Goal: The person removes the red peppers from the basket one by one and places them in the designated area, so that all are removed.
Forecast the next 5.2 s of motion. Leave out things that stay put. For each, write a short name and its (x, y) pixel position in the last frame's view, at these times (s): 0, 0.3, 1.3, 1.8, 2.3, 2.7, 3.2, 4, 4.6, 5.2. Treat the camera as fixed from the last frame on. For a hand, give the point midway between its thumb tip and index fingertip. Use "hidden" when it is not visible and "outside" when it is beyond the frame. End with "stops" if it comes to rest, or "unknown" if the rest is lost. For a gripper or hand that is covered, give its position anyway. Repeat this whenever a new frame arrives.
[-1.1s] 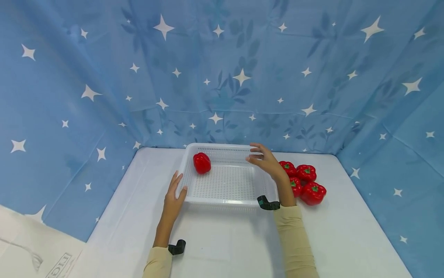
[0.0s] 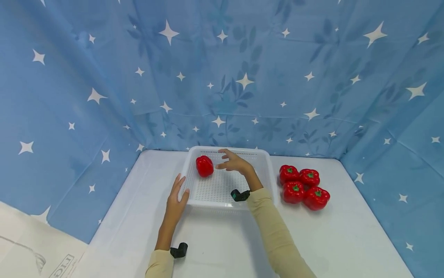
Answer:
red bell pepper: (205, 166) (205, 166) (204, 166) (203, 167) (205, 166) (205, 165) (211, 159) (224, 156) (233, 157) (243, 157)
right hand: (220, 159) (216, 158) (210, 163) (207, 166) (208, 164) (208, 161) (213, 155) (228, 153) (236, 154) (249, 156)

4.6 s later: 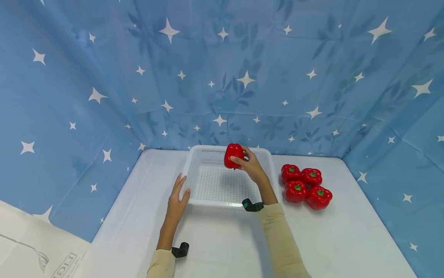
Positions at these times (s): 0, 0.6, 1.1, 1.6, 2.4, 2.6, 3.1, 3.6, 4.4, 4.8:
red bell pepper: (234, 156) (244, 156) (254, 163) (264, 170) (282, 178) (293, 182) (306, 194) (309, 207) (304, 213) (304, 213)
right hand: (237, 153) (250, 155) (261, 161) (269, 167) (289, 178) (299, 181) (312, 196) (315, 208) (308, 213) (309, 213)

